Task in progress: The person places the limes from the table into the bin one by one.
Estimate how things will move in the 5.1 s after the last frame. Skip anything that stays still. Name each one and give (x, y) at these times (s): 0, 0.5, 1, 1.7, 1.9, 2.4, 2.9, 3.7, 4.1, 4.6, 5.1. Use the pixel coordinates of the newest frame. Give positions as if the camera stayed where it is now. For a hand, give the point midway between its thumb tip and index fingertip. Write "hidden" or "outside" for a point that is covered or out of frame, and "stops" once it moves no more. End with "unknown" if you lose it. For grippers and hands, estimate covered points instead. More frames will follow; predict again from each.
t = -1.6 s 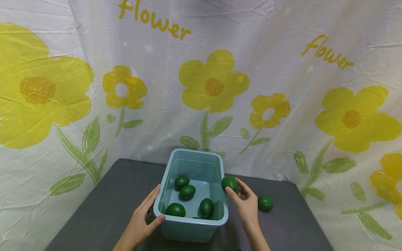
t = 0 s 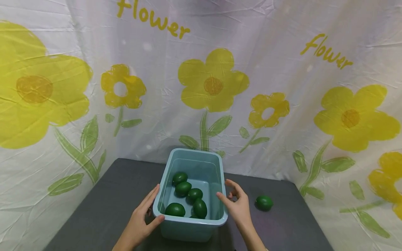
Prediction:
green lime: (264, 202) (264, 202) (264, 202) (263, 202) (264, 203) (263, 203) (260, 201) (256, 199) (256, 200) (252, 199) (251, 192)
right hand: (218, 185) (230, 188) (239, 194) (257, 199) (260, 201) (261, 202) (260, 202) (256, 200) (255, 201) (249, 200) (249, 193)

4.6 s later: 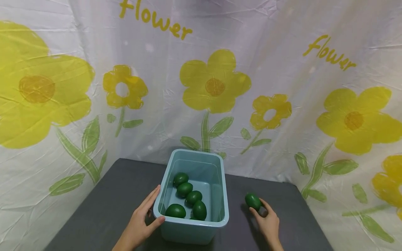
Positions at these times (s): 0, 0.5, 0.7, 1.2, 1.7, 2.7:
green lime: (253, 202) (252, 194) (251, 191) (247, 186) (238, 184) (222, 184)
right hand: (250, 202) (250, 195) (249, 192) (245, 187) (236, 185) (220, 185)

